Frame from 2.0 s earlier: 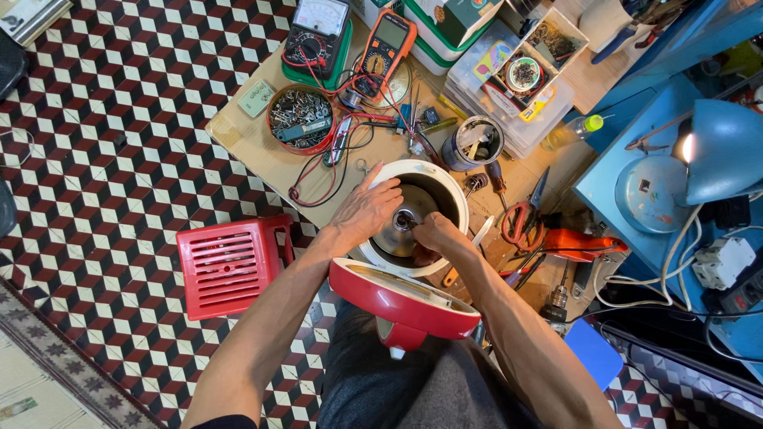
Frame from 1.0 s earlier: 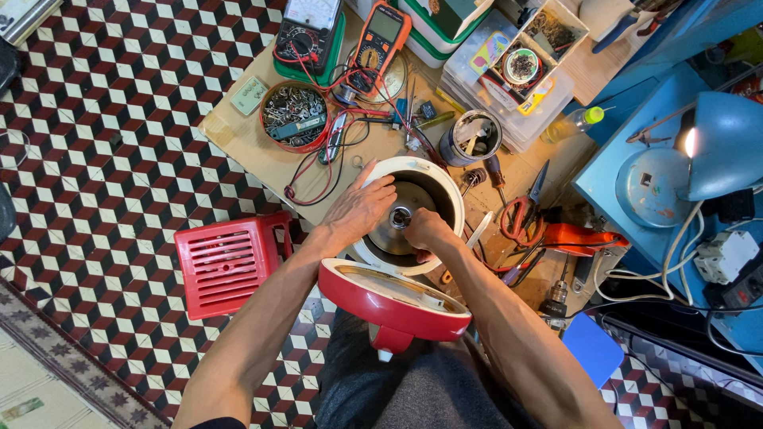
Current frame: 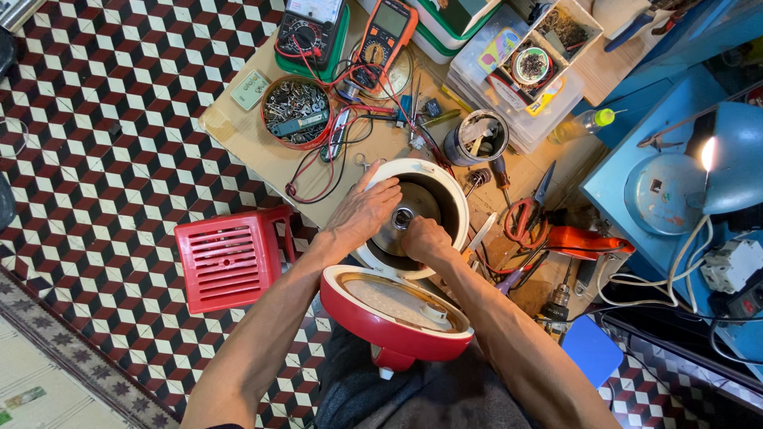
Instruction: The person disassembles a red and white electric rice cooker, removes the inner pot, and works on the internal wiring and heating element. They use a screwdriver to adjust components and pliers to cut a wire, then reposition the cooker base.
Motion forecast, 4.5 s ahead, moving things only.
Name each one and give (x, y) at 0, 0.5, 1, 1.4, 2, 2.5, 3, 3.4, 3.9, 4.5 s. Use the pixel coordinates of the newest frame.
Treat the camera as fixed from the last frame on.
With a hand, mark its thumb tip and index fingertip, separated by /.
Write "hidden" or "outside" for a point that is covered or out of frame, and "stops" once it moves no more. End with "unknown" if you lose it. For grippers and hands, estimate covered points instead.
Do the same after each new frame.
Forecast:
red and white rice cooker: (403, 237) (405, 238) (404, 239) (402, 239) (403, 238) (407, 245) (419, 230) (426, 216) (440, 209) (425, 202)
left hand: (386, 210)/(400, 195) (386, 210)/(399, 194) (386, 210)/(399, 195) (388, 211)/(400, 196) (383, 211)/(399, 193) (377, 201)/(374, 165) (372, 218)/(356, 187) (391, 243)/(348, 222) (409, 236)/(362, 235) (394, 248)/(379, 238)
right hand: (405, 236)/(415, 248) (411, 235)/(414, 249) (409, 233)/(418, 234) (403, 238)/(414, 242) (401, 237)/(412, 242) (448, 243)/(451, 251) (533, 253)/(530, 248) (452, 298)/(462, 273) (489, 236)/(494, 223) (498, 195)/(493, 186)

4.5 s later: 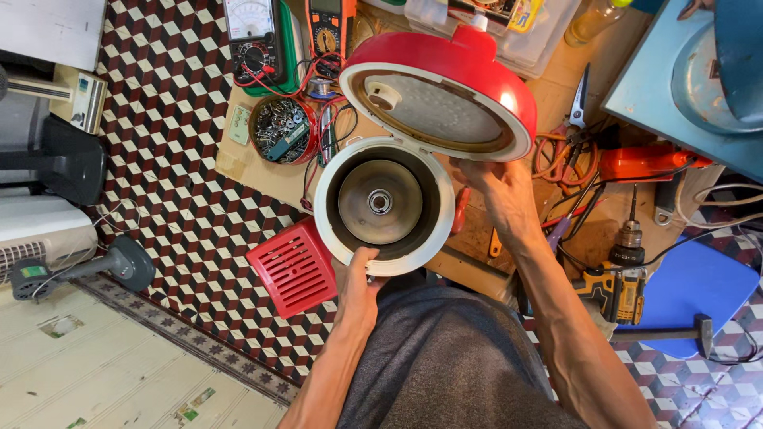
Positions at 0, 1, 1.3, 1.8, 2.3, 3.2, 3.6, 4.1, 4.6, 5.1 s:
red and white rice cooker: (391, 193) (391, 197) (393, 200) (386, 203) (373, 186) (310, 172) (361, 184) (369, 187) (368, 210) (375, 227)
long red-handled screwdriver: (460, 207) (460, 207) (460, 207) (460, 207) (460, 207) (484, 193) (500, 182) (473, 186) (427, 125) (480, 168)
left hand: (373, 250)/(365, 238) (371, 258)/(333, 239) (374, 262)/(334, 239) (367, 260)/(333, 239) (339, 243)/(327, 223) (285, 202)/(203, 120) (340, 211)/(377, 189) (344, 227)/(387, 210) (353, 260)/(389, 247) (351, 283)/(299, 225)
right hand: (468, 164)/(465, 151) (388, 211)/(385, 180) (388, 216)/(381, 187) (379, 228)/(377, 199) (464, 212)/(482, 213) (492, 211)/(482, 223) (490, 217)/(481, 238) (472, 226)/(471, 241) (422, 175)/(418, 168) (456, 199)/(462, 195)

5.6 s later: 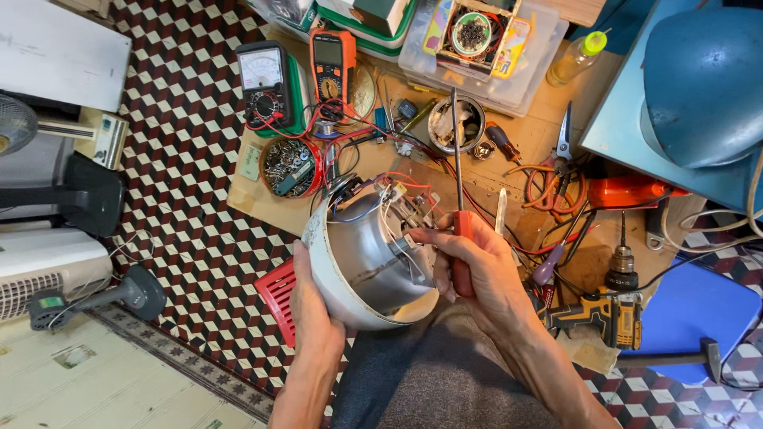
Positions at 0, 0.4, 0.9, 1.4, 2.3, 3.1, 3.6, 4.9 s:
red and white rice cooker: (374, 253) (380, 224) (389, 196) (397, 202) (390, 205) (388, 212) (391, 208) (378, 209)
long red-handled screwdriver: (459, 197) (456, 213) (473, 258) (474, 260) (482, 242) (471, 228) (462, 240) (460, 218)
left hand: (294, 250)/(322, 244) (302, 217)/(332, 197) (315, 199)/(341, 185) (327, 211)/(349, 193) (324, 223)/(339, 207) (324, 240)/(341, 228) (345, 212)/(326, 204) (334, 231)/(318, 228)
right hand: (444, 235)/(442, 233) (437, 265)/(429, 251) (491, 293)/(487, 278) (492, 300)/(498, 269) (505, 277)/(504, 243) (487, 248)/(486, 218) (484, 258)/(475, 227) (471, 232)/(477, 220)

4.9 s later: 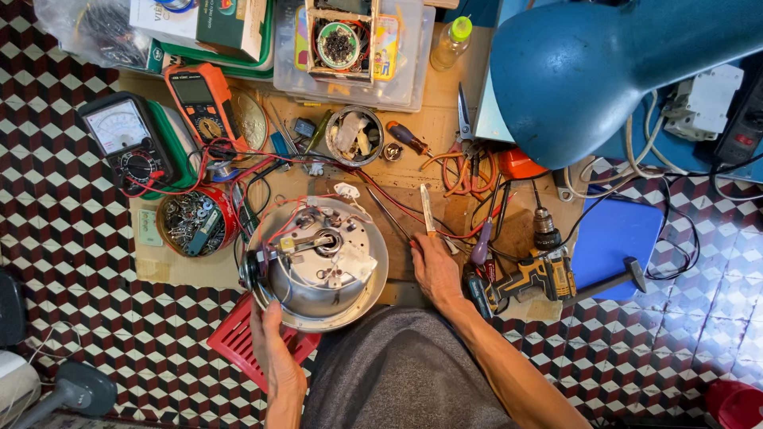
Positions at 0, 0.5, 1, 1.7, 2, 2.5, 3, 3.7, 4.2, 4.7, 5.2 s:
red and white rice cooker: (316, 262) (311, 268) (322, 276) (318, 284) (318, 286) (313, 286) (326, 283) (345, 281) (329, 281) (320, 287) (320, 282)
long red-handled screwdriver: (403, 235) (405, 226) (410, 229) (406, 231) (404, 230) (397, 229) (418, 233) (418, 233) (410, 234) (426, 293) (412, 300)
orange-handled knife: (429, 220) (429, 220) (429, 220) (429, 220) (429, 220) (429, 220) (441, 233) stops
left hand: (273, 308)/(260, 297) (265, 316)/(264, 302) (283, 323)/(266, 317) (285, 336)/(268, 320) (285, 339)/(268, 324) (294, 331)/(239, 323) (356, 289)/(311, 257) (367, 279)/(338, 258) (351, 292)/(328, 273) (344, 301)/(314, 267) (346, 306)/(313, 263)
right hand: (415, 250)/(418, 236) (416, 246)/(420, 227) (414, 249)/(418, 232) (411, 257)/(414, 242) (410, 256)/(415, 243) (399, 251)/(400, 241) (465, 259)/(470, 250) (495, 246)/(509, 238) (420, 253)/(419, 243) (438, 312)/(435, 296) (430, 319)/(428, 299)

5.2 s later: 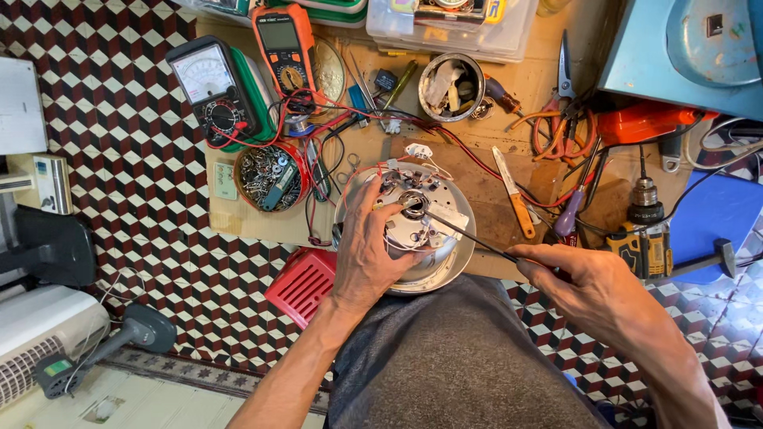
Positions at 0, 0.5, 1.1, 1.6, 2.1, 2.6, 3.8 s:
long red-handled screwdriver: (498, 253) (485, 249) (478, 257) stops
left hand: (431, 254)/(400, 206) (430, 267)/(401, 223) (431, 269)/(402, 221) (414, 225)/(415, 189) (410, 215)/(425, 173) (404, 219)/(426, 177) (422, 176)/(416, 174)
right hand: (525, 272)/(518, 253) (510, 267)/(507, 248) (511, 295)/(502, 269) (502, 300)/(496, 266) (501, 290)/(495, 262) (506, 285)/(502, 263) (502, 297)/(497, 269)

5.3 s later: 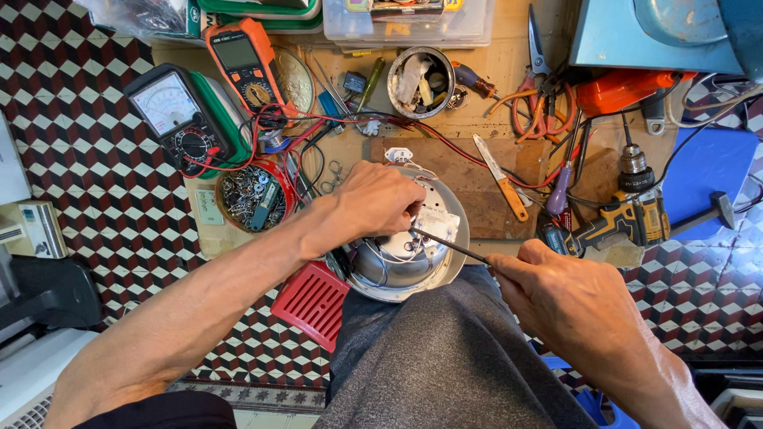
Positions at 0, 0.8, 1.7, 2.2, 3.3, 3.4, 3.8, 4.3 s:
left hand: (402, 214)/(406, 210) (406, 204)/(386, 201) (407, 221)/(391, 205) (388, 231)/(387, 215) (391, 220)/(387, 207) (388, 220)/(384, 208) (386, 225)/(380, 214) (390, 228)/(380, 215)
right hand: (498, 284)/(492, 269) (500, 287)/(495, 266) (499, 282)/(495, 259) (499, 287)/(496, 268) (514, 269)/(502, 248) (520, 270)/(501, 252) (512, 267)/(493, 248) (507, 270)/(492, 254)

